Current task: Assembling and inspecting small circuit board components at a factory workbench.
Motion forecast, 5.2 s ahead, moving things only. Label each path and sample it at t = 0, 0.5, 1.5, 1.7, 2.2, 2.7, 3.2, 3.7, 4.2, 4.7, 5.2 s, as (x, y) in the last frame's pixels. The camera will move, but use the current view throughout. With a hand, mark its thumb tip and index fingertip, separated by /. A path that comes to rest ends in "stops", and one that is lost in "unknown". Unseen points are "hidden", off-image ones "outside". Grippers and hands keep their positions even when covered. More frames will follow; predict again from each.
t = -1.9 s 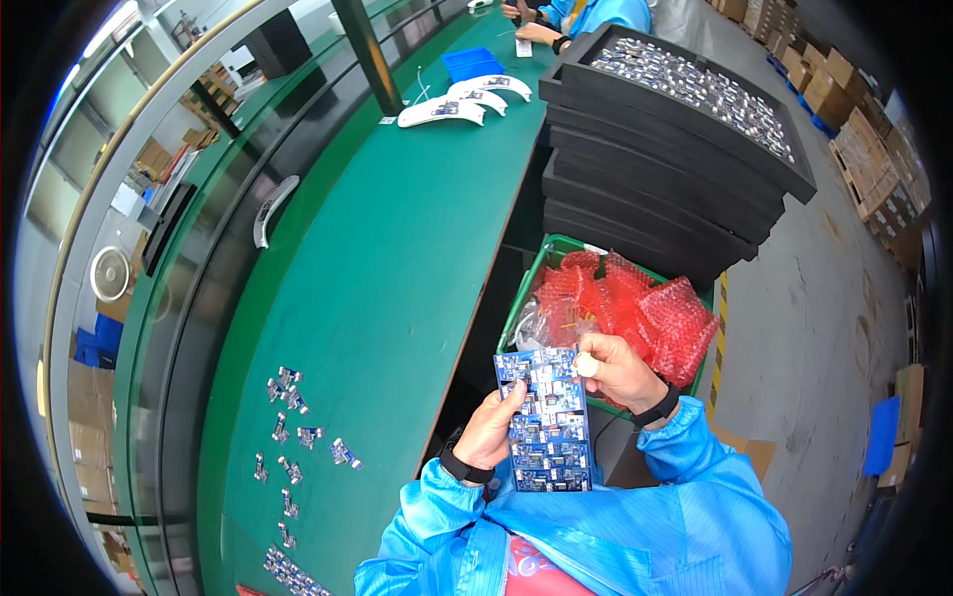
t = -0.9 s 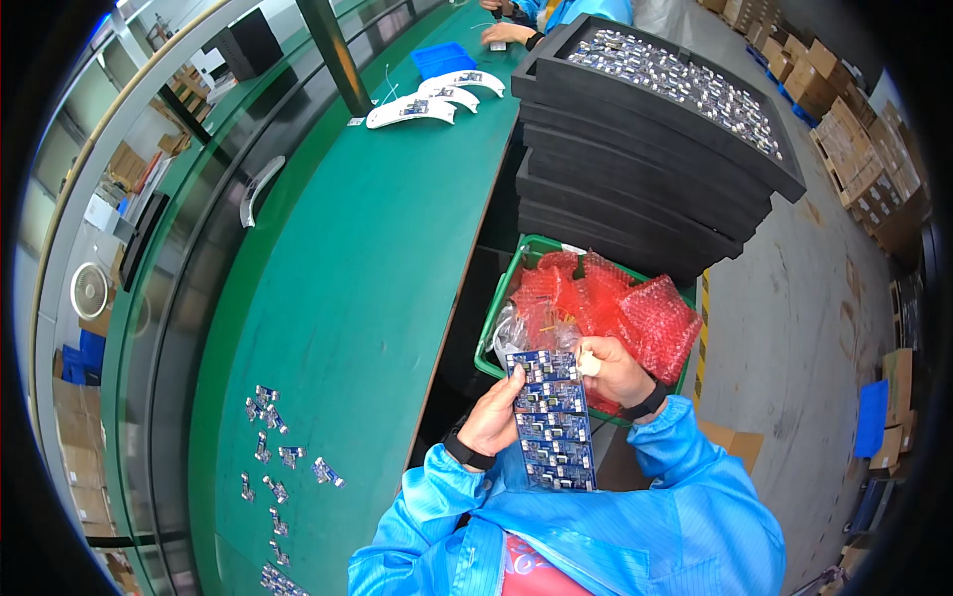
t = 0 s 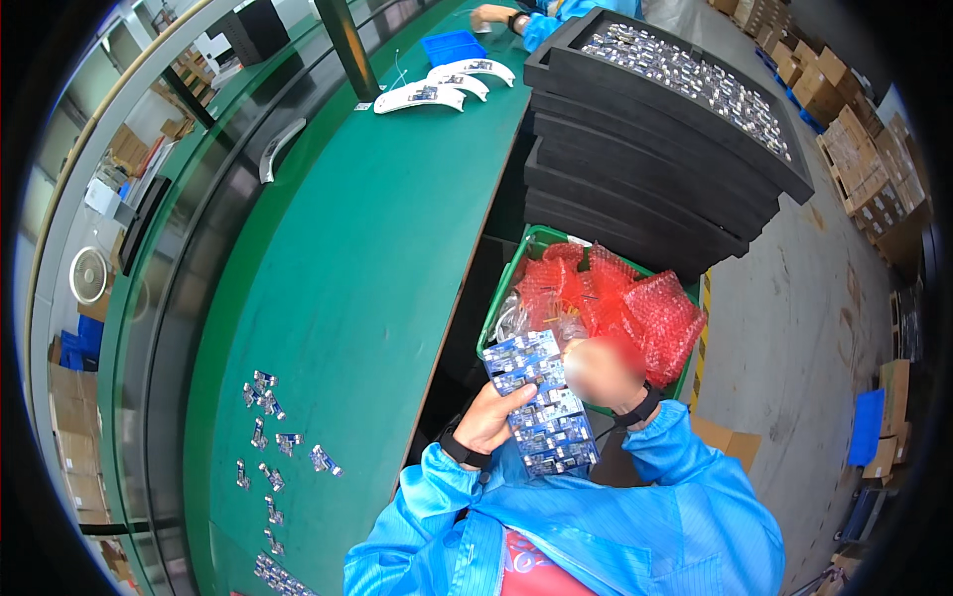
blue circuit board panel: (541, 402) (533, 383) (524, 364) (526, 361) (523, 348) (534, 350) (537, 352) (548, 389) (539, 387) (534, 423) (541, 423)
left hand: (534, 388)/(546, 369) (529, 368)/(534, 349) (533, 393)/(537, 369) (534, 391)/(539, 368) (538, 373)/(539, 351) (561, 386)/(557, 357) (561, 390)/(558, 358) (542, 404)/(545, 370) (513, 375)/(524, 354) (524, 379)/(537, 372) (531, 379)/(548, 373)
right hand: (562, 356)/(564, 371) (564, 361)/(565, 364) (564, 364)/(562, 371) (567, 360)/(563, 370) (579, 364)/(575, 369) (589, 374)/(588, 379) (591, 369)/(585, 379) (586, 364)/(571, 343) (569, 372)/(563, 371) (558, 356)/(557, 362) (574, 359)/(571, 363)

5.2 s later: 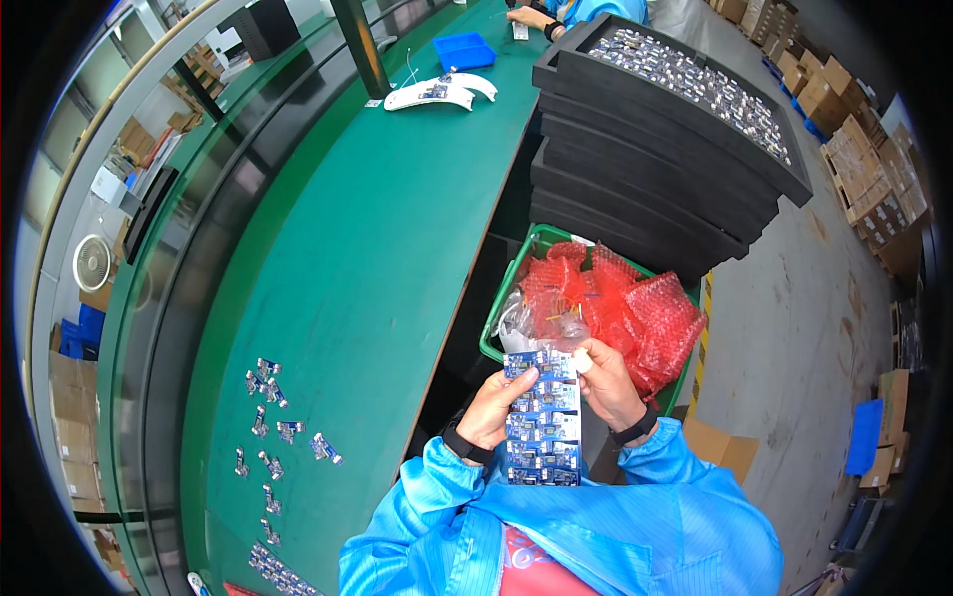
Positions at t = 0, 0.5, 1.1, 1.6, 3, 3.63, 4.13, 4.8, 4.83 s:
blue circuit board panel: (542, 417) (543, 394) (547, 397) (538, 377) (531, 363) (530, 365) (518, 354) stops
left hand: (533, 373)/(550, 368) (528, 358)/(537, 352) (544, 383)/(556, 369) (539, 366)/(545, 352) (544, 389)/(548, 367) (549, 388)/(553, 371) (543, 376)/(541, 352) (554, 393)/(551, 363) (553, 391)/(551, 361)
right hand: (575, 354)/(572, 359) (569, 359)/(567, 362) (576, 356)/(572, 359) (578, 356)/(574, 358) (571, 366)/(566, 366) (574, 368)/(568, 374) (579, 374)/(575, 371) (598, 358)/(590, 359) (605, 352)/(596, 351)

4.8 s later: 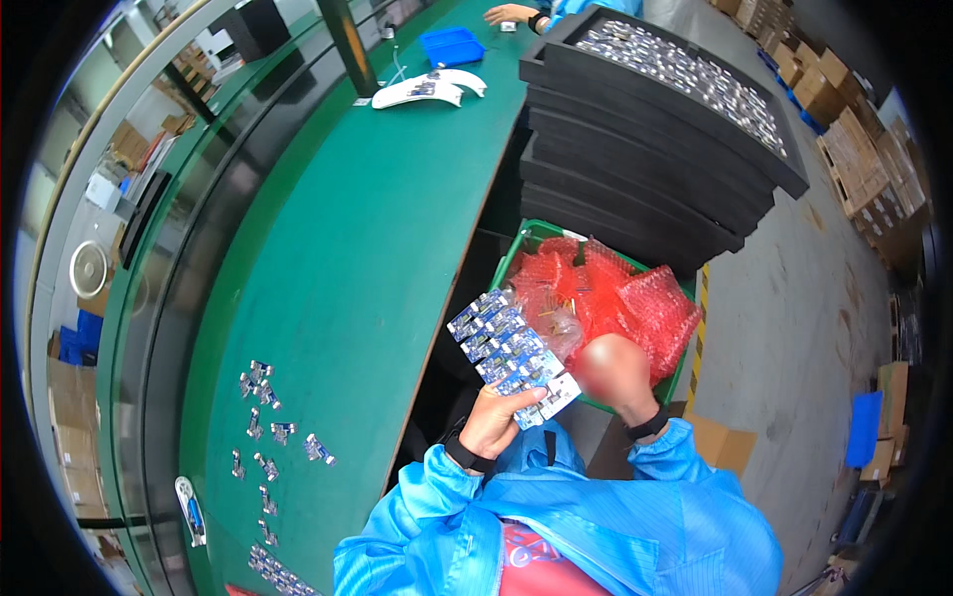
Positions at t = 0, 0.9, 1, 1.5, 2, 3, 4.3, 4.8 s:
blue circuit board panel: (512, 358) (307, 566) (299, 584) (306, 586) (302, 587) hidden (286, 582) (286, 582)
blue circuit board panel: (278, 572) (278, 572) (278, 572) (278, 572) (278, 572) (285, 585) (306, 557) (306, 557)
white curved housing with blue battery: (191, 511) (191, 511) (191, 511) (191, 511) (215, 442) (228, 323) stops
small blue circuit board: hidden hidden hidden hidden hidden hidden (315, 537) (334, 507)
small blue circuit board: hidden hidden hidden hidden hidden hidden (316, 502) (318, 474)
left hand: (542, 393)/(540, 362) (332, 582)/(318, 572) outside/(296, 591) outside outside outside (309, 532)/(316, 524) (326, 509)/(329, 497)
right hand: (596, 351)/(587, 351) (362, 429)/(351, 433) (340, 453)/(329, 457) (209, 464)/(187, 459) (202, 423)/(192, 424) (270, 513)/(247, 499) (308, 526)/(283, 509) (316, 484)/(323, 486)

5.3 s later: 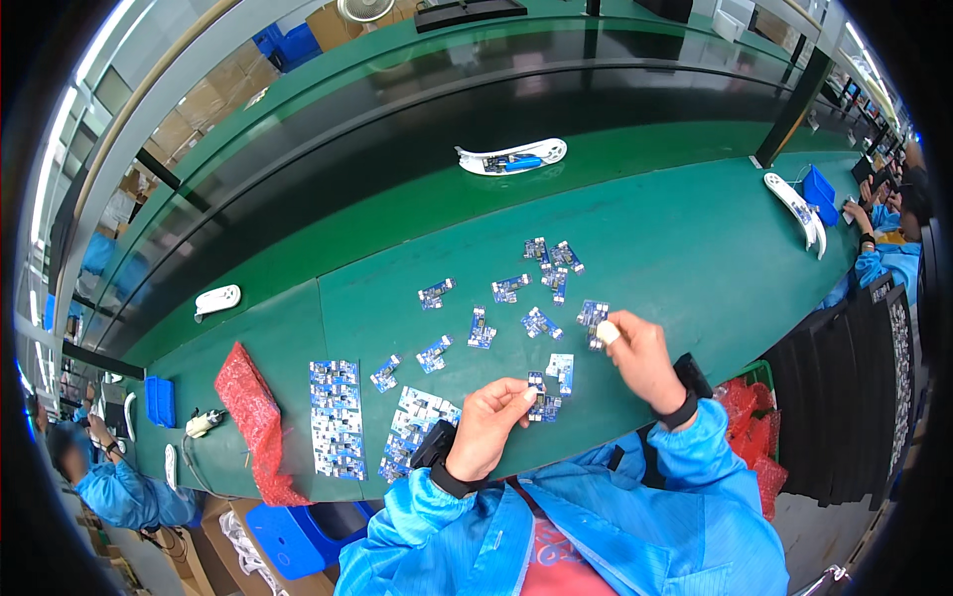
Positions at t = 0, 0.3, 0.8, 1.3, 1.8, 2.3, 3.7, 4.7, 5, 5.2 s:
blue circuit board panel: (417, 431) (417, 431) (417, 431) (417, 431) (417, 431) (417, 431) (436, 444) (410, 430) stops
small blue circuit board: (542, 399) (524, 392) (546, 402) (565, 408) (565, 425) (384, 309) stops
small blue circuit board: (594, 322) (593, 320) (560, 369) stops
small blue circuit board: hidden hidden hidden hidden hidden hidden (474, 388) (503, 387) (561, 330) (588, 315)
small blue circuit board: hidden hidden hidden hidden hidden hidden (443, 376) (500, 432) (493, 416) (498, 415)
left hand: (532, 395)/(540, 391) (522, 388)/(524, 379) (535, 389)/(537, 385) (553, 406)/(559, 405) (554, 408)/(569, 422) (384, 311)/(381, 300) (421, 414)/(421, 404) (486, 424)/(496, 417) (483, 411)/(487, 405) (487, 408)/(492, 403)
right hand: (604, 329)/(601, 332) (602, 322)/(594, 326) (568, 382)/(561, 376) (574, 392)/(575, 398) (579, 398)/(582, 409) (738, 396)/(740, 384) (474, 398)/(463, 369) (513, 390)/(507, 403) (570, 341)/(569, 339) (601, 309)/(608, 297)

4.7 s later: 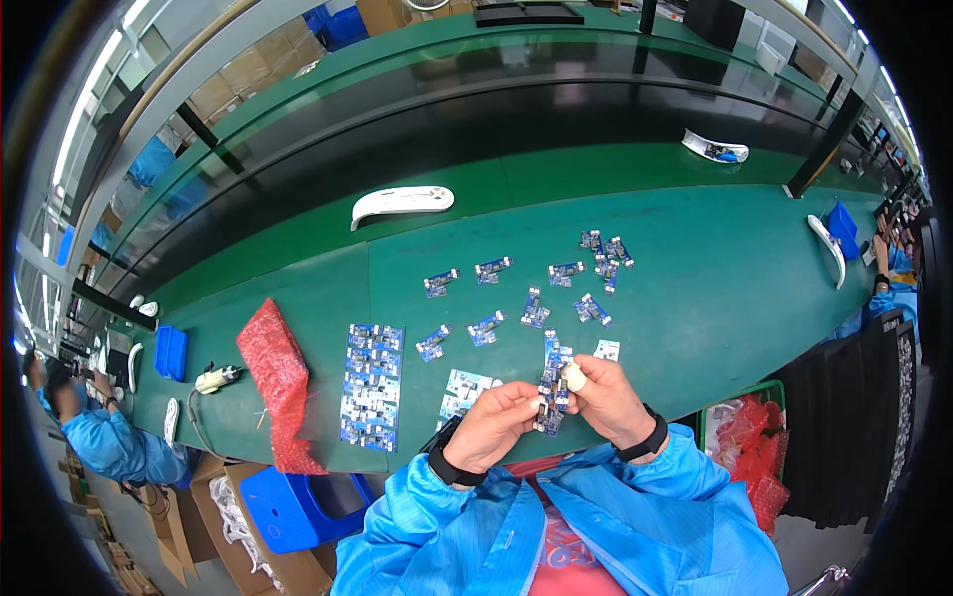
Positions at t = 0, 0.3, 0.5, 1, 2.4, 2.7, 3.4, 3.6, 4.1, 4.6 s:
white curved plastic housing: (402, 201) (402, 201) (402, 201) (402, 201) (402, 201) (402, 201) (577, 345) (558, 402) (534, 436) (515, 417)
small blue circuit board: (557, 365) (613, 318) (638, 307) stops
small blue circuit board: (549, 410) (543, 393) (551, 391) (590, 424) (592, 382) (662, 293) (633, 353) (608, 412) (537, 441) (514, 420)
left hand: (537, 400)/(547, 395) (533, 388)/(537, 383) (537, 385)/(542, 381) (565, 410)/(573, 413) (572, 361)/(575, 348) (483, 186)/(503, 207) (509, 330)/(532, 317) (491, 388)/(516, 368) (498, 421)/(527, 399) (491, 412)/(521, 394)
right hand: (567, 369)/(558, 382) (620, 328)/(618, 327) (651, 302)/(657, 292) (582, 405)/(584, 407) (600, 384)/(594, 371) (642, 325)/(650, 312) (622, 347)/(622, 336) (603, 398)/(604, 388) (570, 433)/(560, 416) (554, 424)/(538, 405)

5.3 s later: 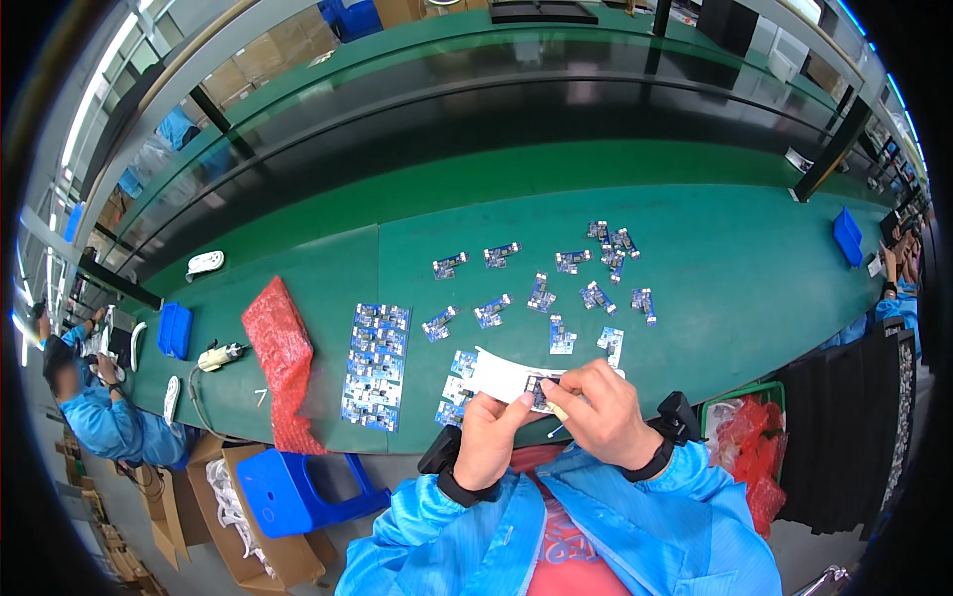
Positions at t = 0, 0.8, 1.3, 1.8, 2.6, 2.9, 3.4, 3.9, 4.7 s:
blue circuit board panel: (459, 389) (459, 389) (459, 389) (459, 389) (459, 389) (459, 389) (475, 397) (486, 403) (449, 389)
white curved plastic housing: (536, 386) (518, 331) (449, 156) (518, 153) stops
small blue circuit board: (541, 392) (516, 327) (438, 155) (505, 152) stops
left hand: (526, 396)/(536, 375) (485, 321)/(498, 304) (422, 160)/(431, 159) (515, 300)/(511, 257) (575, 488)/(566, 483) (432, 458)/(438, 461) (437, 432)/(422, 410) (473, 391)/(472, 379) (509, 399)/(521, 401)
right hand: (568, 407)/(550, 383) (592, 346)/(586, 315) (569, 369)/(563, 352) (544, 366)/(525, 347) (541, 438)/(524, 406) (535, 457)/(517, 432) (510, 378)/(495, 362) (514, 395)/(497, 365) (548, 395)/(543, 352)

